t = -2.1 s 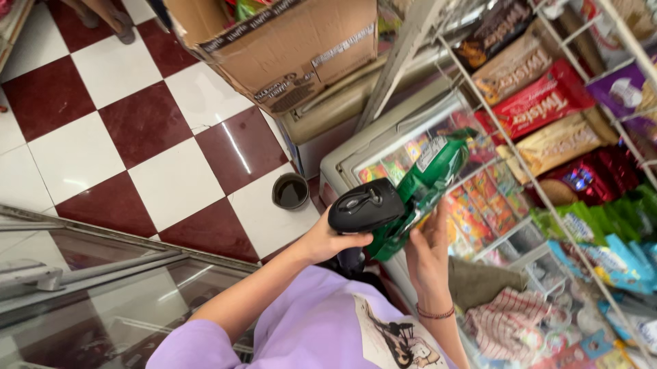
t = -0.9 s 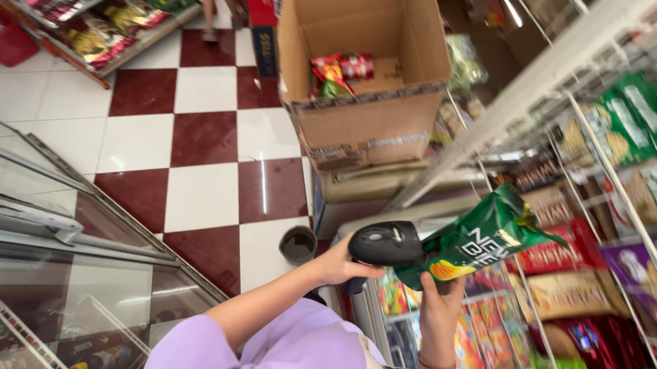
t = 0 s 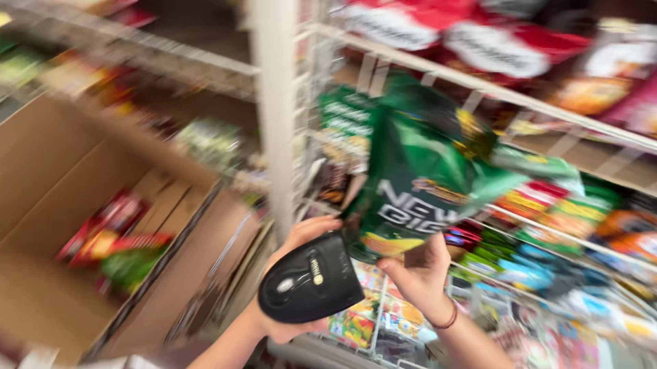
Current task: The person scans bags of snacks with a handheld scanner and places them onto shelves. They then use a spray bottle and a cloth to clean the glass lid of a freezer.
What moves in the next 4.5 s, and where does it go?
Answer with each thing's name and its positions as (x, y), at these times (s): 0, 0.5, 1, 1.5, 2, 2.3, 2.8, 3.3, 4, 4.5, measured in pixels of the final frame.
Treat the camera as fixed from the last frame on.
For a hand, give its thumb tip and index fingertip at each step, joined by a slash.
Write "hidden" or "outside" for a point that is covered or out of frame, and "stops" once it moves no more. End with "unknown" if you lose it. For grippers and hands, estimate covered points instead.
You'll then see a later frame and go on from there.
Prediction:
black handheld barcode scanner: (310, 281) (413, 165) outside outside outside outside outside outside (261, 312) outside
green New Bie snack bag: (421, 174) (564, 32) outside outside outside outside outside outside hidden hidden
left hand: (328, 324)/(331, 228) (427, 219)/(451, 116) (602, 71)/outside outside outside outside outside outside (273, 348)/(272, 328) outside
right hand: (381, 263)/(408, 213) (492, 147)/(552, 76) outside outside outside outside outside outside (349, 286)/(345, 270) (303, 364)/(292, 354)

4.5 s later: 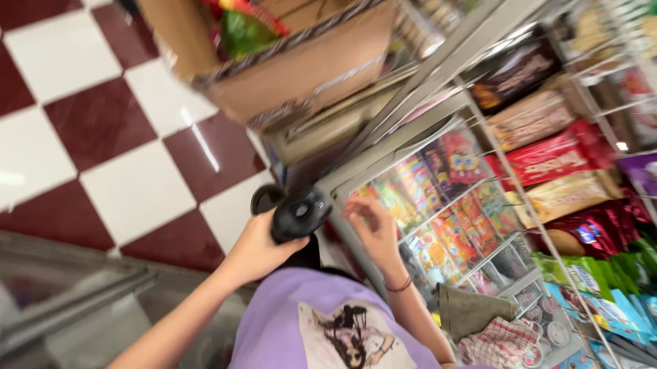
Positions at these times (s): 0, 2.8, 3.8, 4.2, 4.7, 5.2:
black handheld barcode scanner: (301, 214) outside (266, 11) (279, 38) stops
red PotatoQ snack bag: (251, 12) outside outside (370, 52) (456, 269) outside
left hand: (303, 240)/(300, 218) outside outside (307, 65)/(326, 34) (453, 268)/(470, 235) (468, 307)/(484, 283)
right hand: (347, 218)/(345, 205) outside (214, 13)/outside (333, 103)/(312, 90) (400, 264)/(431, 251) outside

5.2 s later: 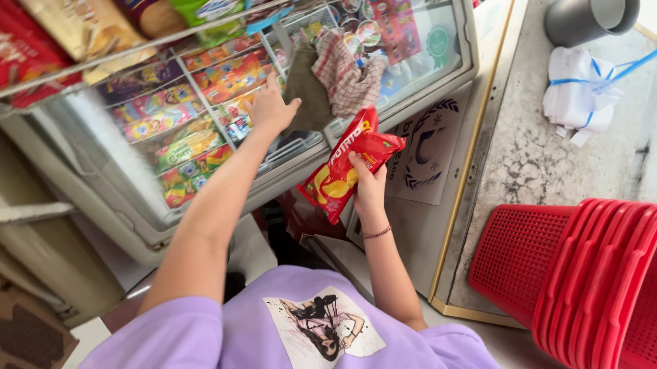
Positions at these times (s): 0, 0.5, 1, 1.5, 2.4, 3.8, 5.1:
red PotatoQ snack bag: (349, 164) (346, 164) (235, 154) (166, 208) outside outside (260, 213)
olive green cloth: (305, 90) (263, 113) (181, 180) (102, 257) outside outside (153, 155)
left hand: (298, 101)/(273, 75) (263, 126)/(265, 117) (223, 204)/(170, 173) (157, 279)/(98, 265) outside outside (178, 165)/(160, 144)
right hand: (353, 155)/(358, 145) (367, 146)/(364, 140) (243, 161)/(217, 164) (177, 206)/(148, 205) outside outside (299, 213)/(248, 214)

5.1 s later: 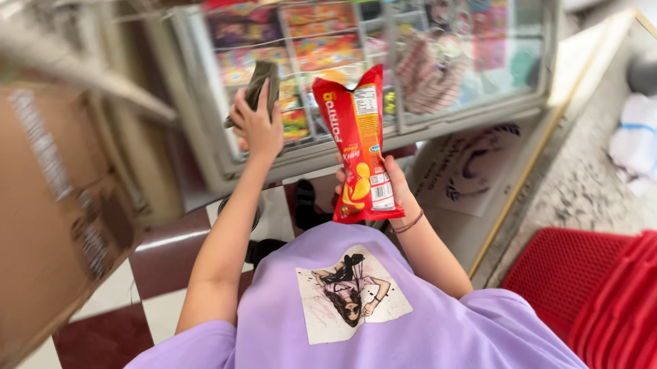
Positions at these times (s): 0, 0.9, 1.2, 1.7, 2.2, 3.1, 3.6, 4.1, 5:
red PotatoQ snack bag: (357, 149) (502, 143) (444, 114) (337, 151) (234, 245) (80, 319) (31, 368) (138, 331) (230, 262)
olive green cloth: (259, 90) (273, 112) stops
red and white checked cloth: (431, 74) (420, 71) (443, 82) (296, 103) (58, 279) outside outside outside (128, 236)
left hand: (277, 104)/(268, 82) (419, 92)/(433, 79) (428, 123)/(426, 79) (317, 143)/(301, 97) (109, 282)/(34, 281) outside outside outside (139, 276)/(98, 247)
right hand: (394, 155)/(344, 149) (498, 155)/(510, 136) (435, 129)/(453, 101) (329, 130)/(310, 119) (224, 228)/(207, 226) (102, 340)/(76, 286) outside (151, 360)/(128, 319) (244, 280)/(225, 261)

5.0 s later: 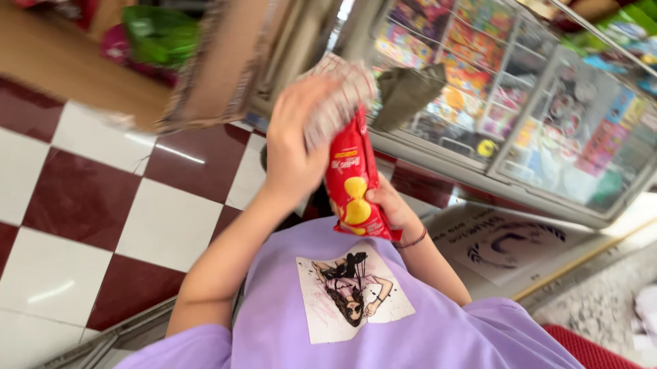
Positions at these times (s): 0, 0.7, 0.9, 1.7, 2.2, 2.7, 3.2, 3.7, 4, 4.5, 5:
black handheld barcode scanner: (173, 3) (173, 3) (173, 3) (173, 3) (187, 2) outside outside (332, 150) (403, 133) (440, 63) outside
red PotatoQ snack bag: (354, 174) (470, 90) (433, 64) (338, 6) (347, 32) outside outside (419, 29) (485, 51) (505, 60) outside
red and white checked cloth: (337, 94) (402, 66) (396, 59) (357, 14) outside outside hidden hidden hidden hidden hidden
left hand: (327, 129)/(336, 82) (429, 71)/(412, 36) (435, 97)/(409, 53) outside outside/(205, 26) outside outside (323, 190)/(330, 146) (401, 168)/(412, 112) (418, 116)/(439, 86) (491, 54)/outside
right hand: (366, 193)/(340, 173) (473, 117)/(480, 93) (422, 114)/(455, 66) (313, 51)/(332, 19) (326, 70)/(345, 49) (297, 38)/(316, 20) outside (400, 55)/(409, 37) (464, 85)/(478, 63) (484, 106)/(479, 79) (622, 29)/outside

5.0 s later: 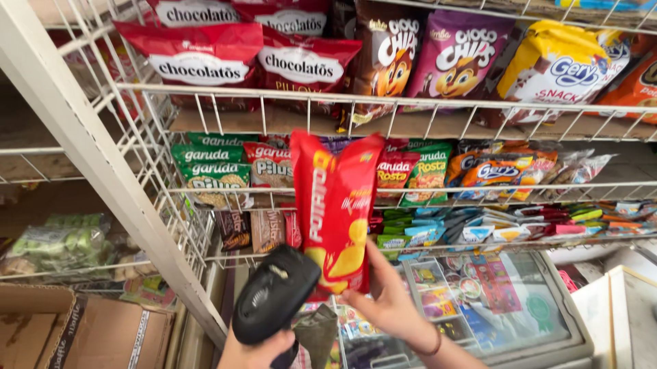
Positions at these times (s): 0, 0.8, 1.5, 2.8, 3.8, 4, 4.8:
black handheld barcode scanner: (275, 295) (254, 118) (285, 24) outside outside outside (325, 322)
red PotatoQ snack bag: (337, 213) outside outside outside outside outside hidden
left hand: (291, 338)/(280, 284) (285, 166)/(227, 71) (322, 97)/(281, 10) outside (434, 14)/outside (440, 56)/outside (336, 354)/(316, 307)
right hand: (343, 292)/(357, 235) (350, 94)/(391, 53) (386, 37)/outside outside outside outside (351, 258)/(347, 245)

